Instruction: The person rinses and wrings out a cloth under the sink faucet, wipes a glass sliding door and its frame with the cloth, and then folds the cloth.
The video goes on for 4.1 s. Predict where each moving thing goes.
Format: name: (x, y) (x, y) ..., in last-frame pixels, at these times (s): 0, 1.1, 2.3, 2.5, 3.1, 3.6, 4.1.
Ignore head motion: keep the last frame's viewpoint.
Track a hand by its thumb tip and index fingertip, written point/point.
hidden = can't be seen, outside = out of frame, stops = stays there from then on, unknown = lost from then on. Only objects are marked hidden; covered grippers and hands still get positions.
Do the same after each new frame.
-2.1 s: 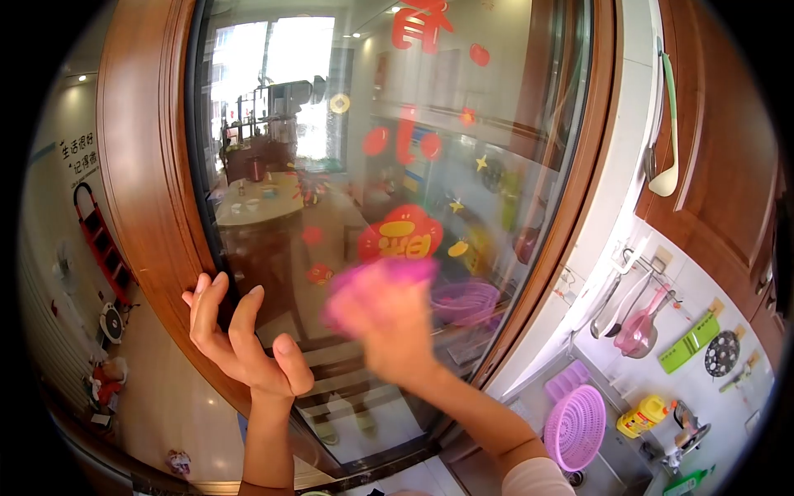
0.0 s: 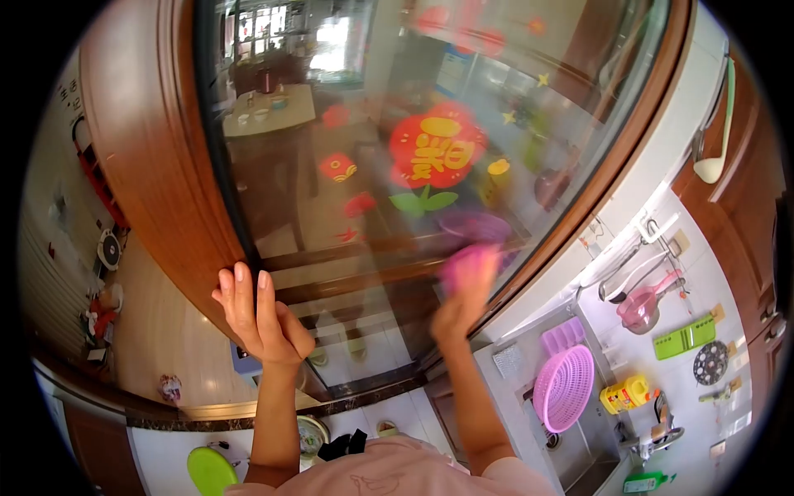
magenta cleaning cloth: (470, 265) (325, 336) (457, 302) (334, 345) (386, 339) (478, 314) (369, 356)
left hand: (269, 308)/(257, 269) (268, 351)/(235, 306) (288, 322)/(286, 288) (285, 321)/(284, 287) (292, 315)/(289, 282) (292, 314)/(291, 282) unknown
right hand: (446, 284)/(448, 261) (328, 352)/(306, 343) (434, 313)/(456, 296) (333, 354)/(320, 343) (378, 354)/(388, 331) (467, 323)/(479, 307) (369, 362)/(375, 350)

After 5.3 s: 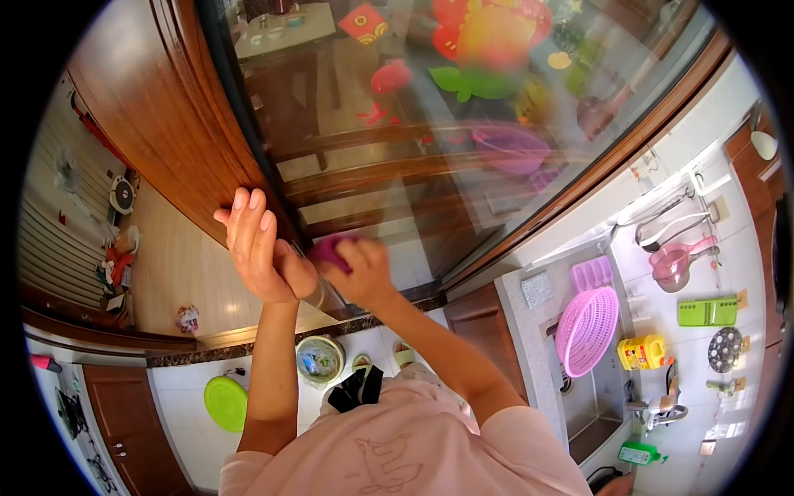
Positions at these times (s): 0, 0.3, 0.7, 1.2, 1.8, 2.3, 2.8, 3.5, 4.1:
magenta cleaning cloth: (333, 253) (364, 276) (307, 177) (481, 229) (458, 228) (370, 224) (618, 97) (678, 71) (687, 71)
left hand: (274, 243)/(266, 207) (274, 244)/(267, 209) (281, 265)/(241, 226) (297, 243)/(274, 205) (290, 234)/(294, 194) (294, 230)/(300, 194) (303, 223)/(306, 195) (288, 203)/(296, 164) (309, 112)/(302, 52)
right hand: (335, 268)/(323, 257) (367, 288)/(355, 273) (312, 207)/(291, 174) (472, 237)/(484, 216) (447, 232)/(457, 219) (388, 232)/(384, 194) (593, 118)/(627, 79) (662, 88)/(683, 68) (673, 86)/(694, 65)

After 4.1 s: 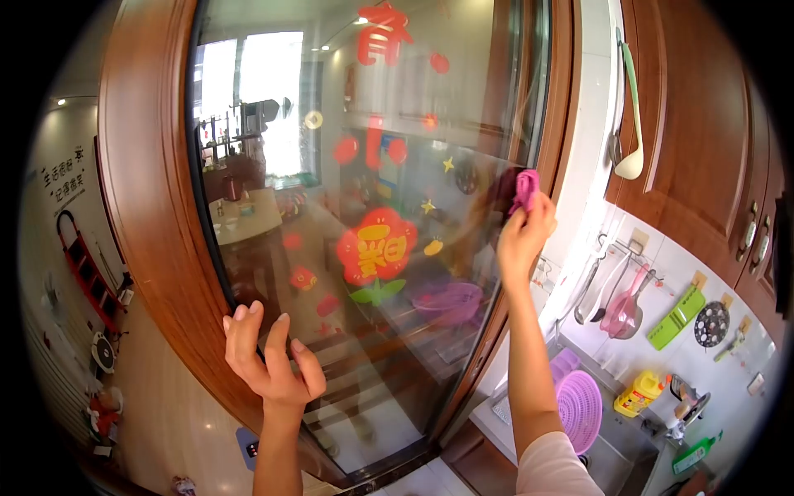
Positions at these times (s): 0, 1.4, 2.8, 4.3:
magenta cleaning cloth: (525, 191) (188, 134) (167, 333) (339, 393)
left hand: (289, 346)/(280, 319) (291, 358)/(255, 329) (262, 445)/(256, 438) (314, 450)/(316, 439)
right hand: (518, 213)/(528, 182) (229, 171)/(183, 123) (191, 360)/(163, 341) (336, 409)/(338, 404)

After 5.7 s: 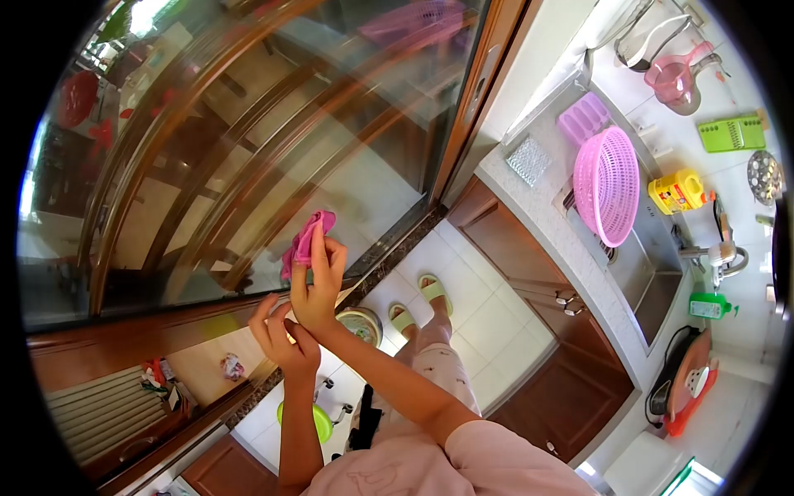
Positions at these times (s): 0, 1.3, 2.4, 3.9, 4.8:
magenta cleaning cloth: (305, 244) (373, 125) (445, 155) (432, 160) hidden
wood-framed glass sliding door: (242, 149) (242, 149) (245, 123) (233, 119) (112, 153)
left hand: (292, 318)/(289, 303) (332, 275)/(338, 256) (350, 275)/(354, 254) (292, 336)/(288, 316) (169, 329)/(109, 289)
right hand: (307, 253)/(325, 221) (371, 147)/(396, 107) (443, 158)/(458, 145) (435, 170)/(447, 148) unknown

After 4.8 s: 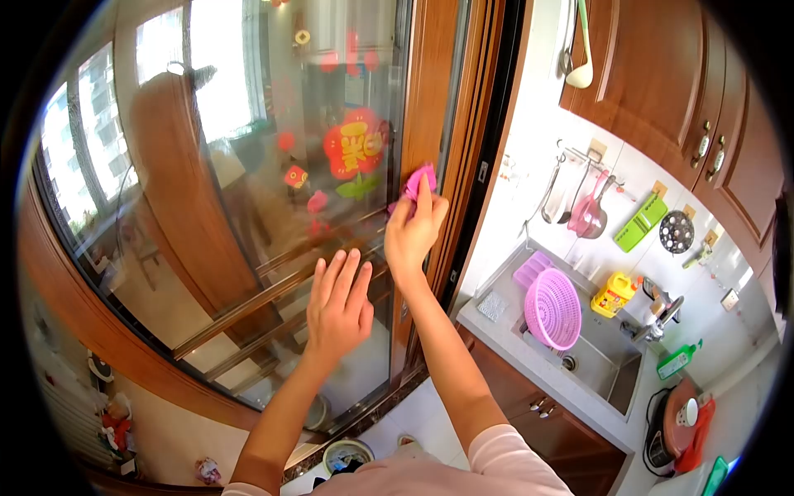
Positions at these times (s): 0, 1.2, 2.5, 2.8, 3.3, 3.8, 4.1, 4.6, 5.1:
magenta cleaning cloth: (417, 186) (378, 164) (389, 302) (386, 253) (400, 303) (389, 321) (390, 347) (388, 336) (393, 375)
wood-framed glass sliding door: (254, 229) (221, 199) (238, 259) (226, 377) stops
left hand: (359, 296)/(367, 265) (323, 295)/(318, 257) (328, 334)/(334, 317) (307, 385)/(310, 370) (325, 408)/(330, 396) (357, 370)/(364, 361) (353, 366)/(362, 360) (363, 357)/(367, 348) (372, 374)/(379, 367)
right hand: (407, 202)/(424, 180) (389, 182)/(375, 147) (395, 308)/(389, 297) (391, 273)/(386, 260) (395, 317)/(399, 305) (382, 336)/(389, 320) (381, 352)/(391, 342) (383, 343)/(392, 332) (386, 375)/(392, 372)

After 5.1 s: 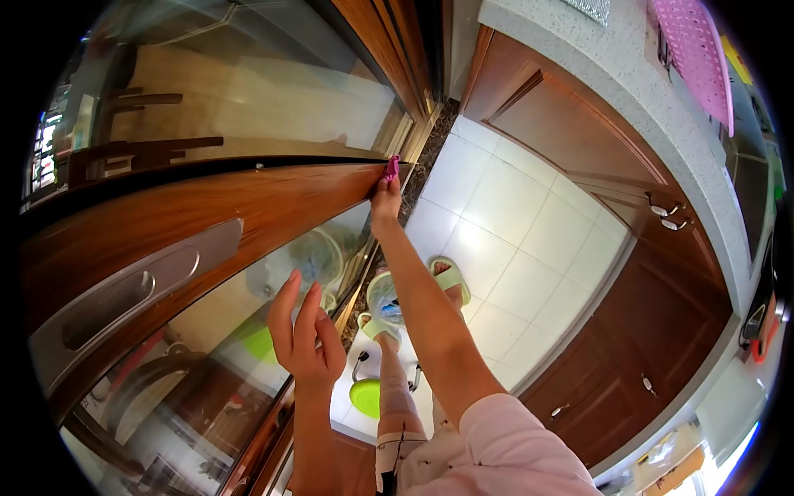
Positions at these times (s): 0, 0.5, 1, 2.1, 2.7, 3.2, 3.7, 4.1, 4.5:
magenta cleaning cloth: (392, 171) (381, 176) (378, 187) (352, 325) (417, 326) (429, 364) (452, 375) (448, 362) (394, 359)
light green trash bin with plastic liner: (388, 299) (388, 299) (388, 299) (388, 299) (388, 299) (399, 298) (456, 276) (487, 265) (487, 265)
left hand: (310, 314)/(314, 287) (316, 305)/(320, 280) (322, 333)/(328, 313) (318, 389)/(323, 381) (362, 323)/(362, 314) (387, 322)/(383, 309) (442, 299)/(438, 284) (449, 310)/(450, 306) (373, 364)/(374, 358)
right hand: (380, 180)/(388, 165) (371, 192)/(382, 171) (368, 197)/(381, 176) (355, 331)/(352, 317) (418, 333)/(418, 321) (431, 369)/(433, 360) (450, 379)/(456, 372) (448, 367)/(453, 358) (397, 363)/(397, 351)

